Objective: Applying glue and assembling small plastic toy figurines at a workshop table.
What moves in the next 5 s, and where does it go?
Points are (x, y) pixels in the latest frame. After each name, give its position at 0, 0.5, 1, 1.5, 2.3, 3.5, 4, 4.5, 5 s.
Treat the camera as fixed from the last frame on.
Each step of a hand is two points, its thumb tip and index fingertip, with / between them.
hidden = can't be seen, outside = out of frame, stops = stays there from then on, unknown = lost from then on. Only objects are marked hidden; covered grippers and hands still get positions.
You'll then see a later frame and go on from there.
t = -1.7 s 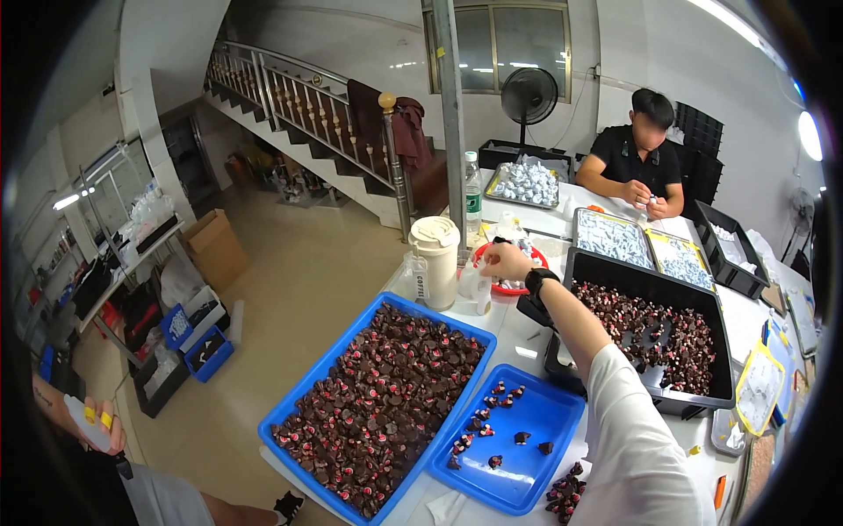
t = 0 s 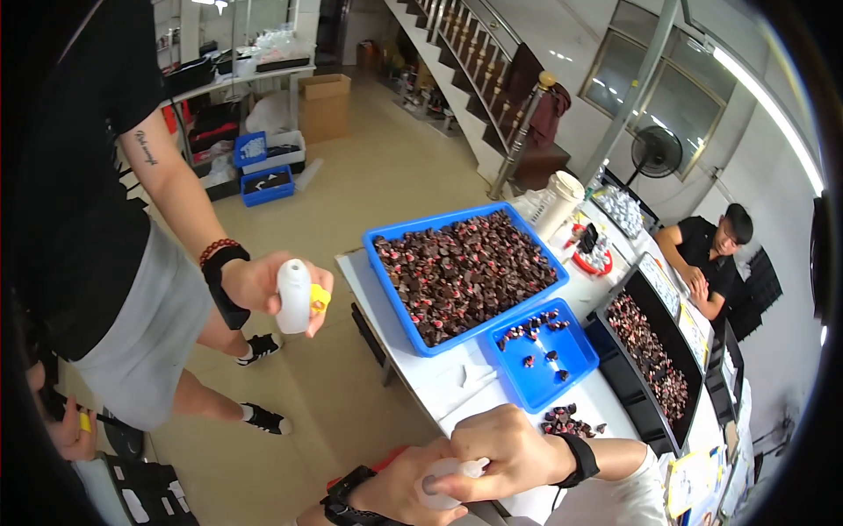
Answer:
white plastic glue refill bottle: (445, 481) (459, 470) (451, 468) (435, 452) (407, 421) (399, 323) (393, 307) (380, 284) (375, 271)
left hand: (464, 509)/(483, 457) (471, 507)/(479, 456) (467, 489)/(453, 450) (297, 360)/(340, 340) (451, 430)/(407, 380) (305, 388)/(261, 372) (294, 391)/(250, 376) (282, 394)/(242, 379) (279, 394)/(240, 380)
right hand: (441, 474)/(481, 462) (465, 495)/(444, 452) (453, 481)/(451, 451) (453, 482)/(400, 460) (426, 444)/(383, 396) (398, 331)/(395, 322) (393, 319)/(394, 305) (381, 297)/(382, 282) (375, 288)/(385, 272)

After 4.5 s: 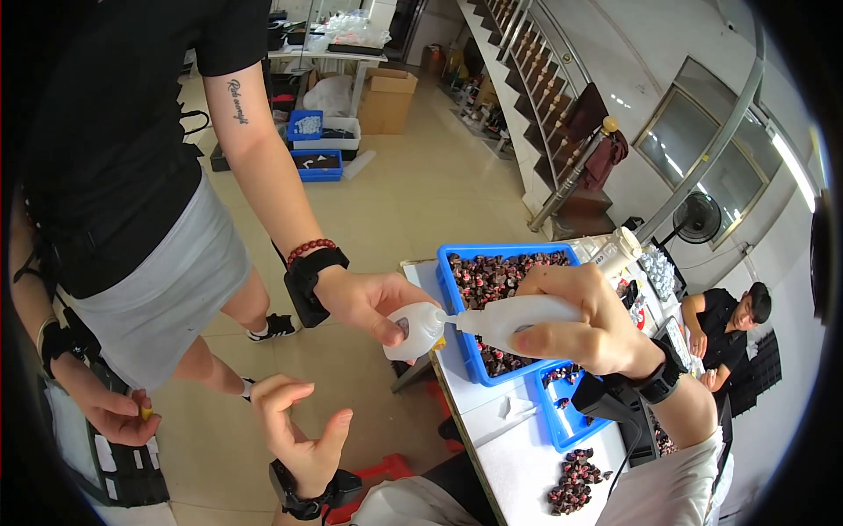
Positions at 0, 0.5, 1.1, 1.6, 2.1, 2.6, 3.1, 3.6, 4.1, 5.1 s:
white plastic glue refill bottle: (519, 323) (517, 311) (493, 285) (446, 274) (446, 279) (451, 286) (505, 288) (562, 305) (568, 348) (651, 348)
left hand: (351, 408)/(306, 387) (347, 408)/(303, 387) (341, 410)/(298, 391) (334, 413)/(292, 395) (331, 415)/(290, 398) (333, 417)/(291, 400) (333, 420)/(293, 401) (335, 425)/(295, 406) (352, 430)/(322, 412) (432, 466)/(424, 452)
right hand: (525, 339)/(515, 320) (526, 331)/(523, 311) (514, 313)/(520, 288) (505, 290)/(515, 270) (502, 287)/(510, 261) (502, 318)/(497, 248) (528, 315)/(525, 269) (531, 338)/(533, 298) (509, 369)/(509, 347) (590, 355)/(590, 343)

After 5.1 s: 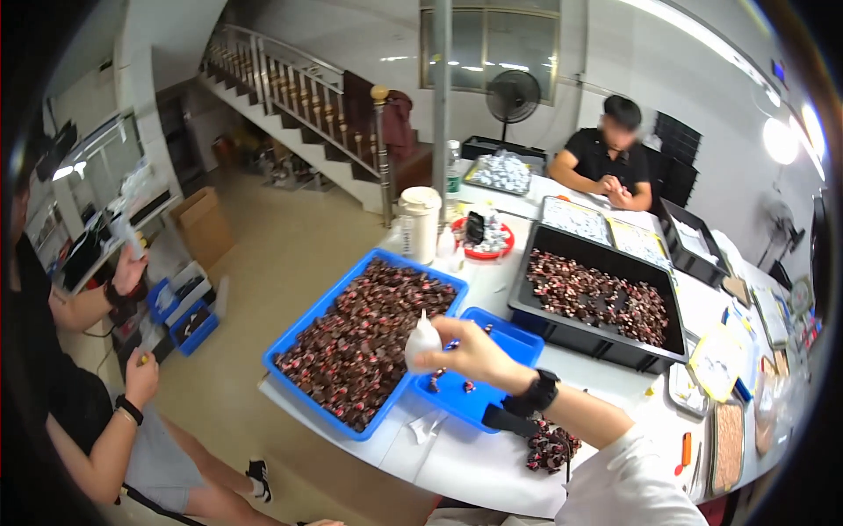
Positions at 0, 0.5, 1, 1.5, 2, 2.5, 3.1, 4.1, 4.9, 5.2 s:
white plastic glue refill bottle: (423, 346) (486, 253) stops
left hand: outside (372, 519)/(360, 512) (368, 506)/(359, 498) (375, 505)/(368, 497) (487, 504)/(481, 484) outside (425, 507)/(420, 507) outside (376, 509)/(374, 507) (377, 514)/(375, 511)
right hand: (419, 361)/(419, 344) (481, 256)/(489, 253) (475, 260)/(484, 258) (478, 269)/(489, 259) (533, 519)/(508, 499) outside (618, 501)/(611, 506) outside outside outside

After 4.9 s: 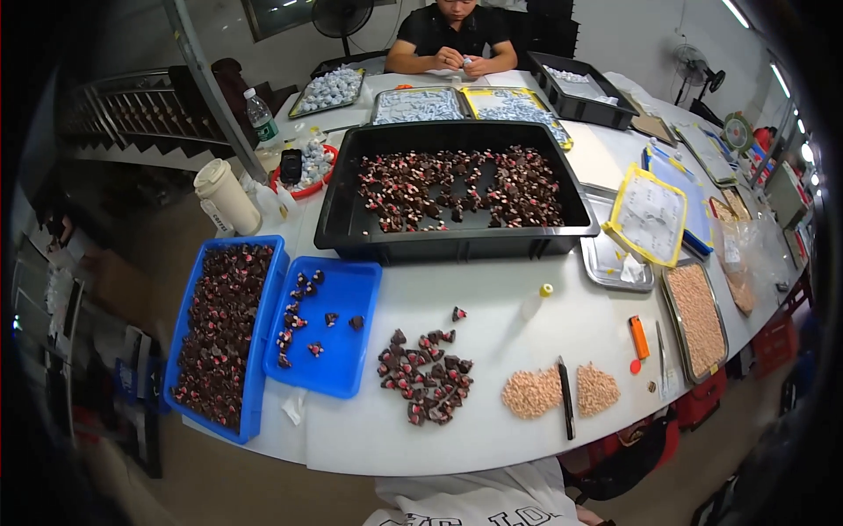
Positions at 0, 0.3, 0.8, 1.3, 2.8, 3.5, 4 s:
small glue bottle with yellow tip: (533, 304) (533, 304) (533, 304) (533, 304) (533, 304) (532, 525) (547, 519)
brown and red toy figurine: hidden hidden hidden hidden (440, 491) (481, 509) (495, 495)
left hand: (343, 486)/(344, 484) (348, 490)/(348, 486) (337, 498)/(332, 493) (381, 405)/(384, 385) (444, 501)/(449, 473) (476, 524)/(494, 497) (487, 509)/(506, 477)

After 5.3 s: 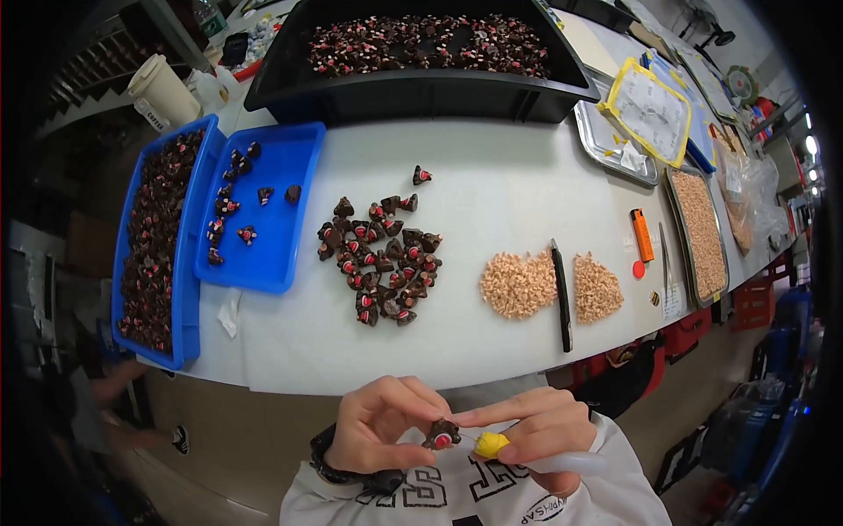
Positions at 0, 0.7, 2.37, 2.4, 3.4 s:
small glue bottle with yellow tip: (543, 458) (535, 452) (592, 316) (586, 312) (578, 309)
brown and red toy figurine: (443, 434) (436, 429) (453, 387) (451, 385) (443, 400)
left hand: (429, 459)/(429, 412) (424, 453)/(423, 406) (445, 407)/(443, 369) (449, 400)/(447, 364) (440, 414)/(442, 387)
right hand: (573, 483)/(505, 452) (569, 473)/(502, 448) (540, 324)/(552, 308) (539, 322)/(553, 302) (540, 328)/(540, 307)

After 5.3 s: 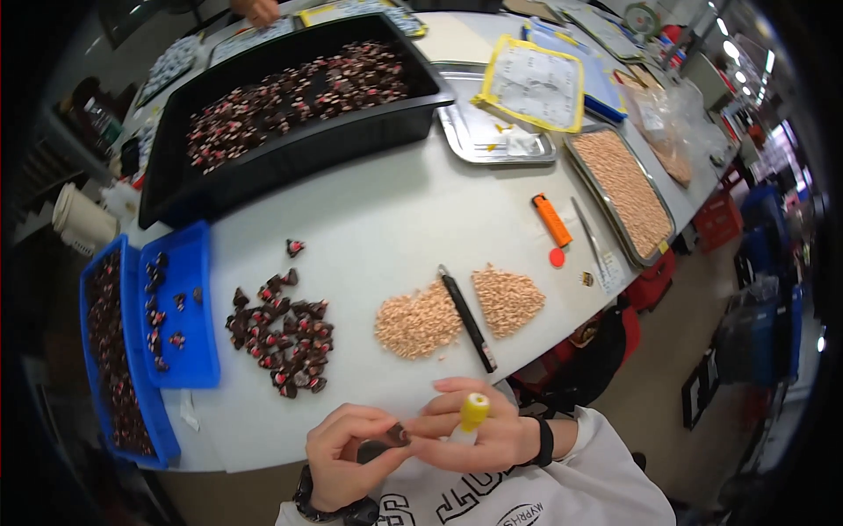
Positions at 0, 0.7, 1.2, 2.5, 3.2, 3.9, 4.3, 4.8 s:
small glue bottle with yellow tip: (465, 429) (565, 321) (568, 322) (486, 404) (467, 418) (486, 418) (467, 439) (441, 422)
brown and red toy figurine: (396, 435) (387, 421) (400, 415) (405, 415) (158, 363) stops
brown and red toy figurine: hidden hidden hidden hidden (285, 390) (286, 428) (355, 392) (365, 402)
left hand: (410, 453)/(394, 425) (396, 437)/(381, 396) (405, 430)/(396, 397) (410, 434)/(398, 392) (212, 394)/(170, 361) (306, 433)/(271, 408) (362, 413)/(358, 384) (372, 426)/(367, 389)
right hand: (426, 448)/(421, 447) (550, 310)/(555, 299) (553, 312)/(560, 304) (427, 421)/(429, 424) (425, 412)/(443, 406) (441, 418)/(463, 398) (450, 481)/(455, 416) (480, 464)/(403, 404)

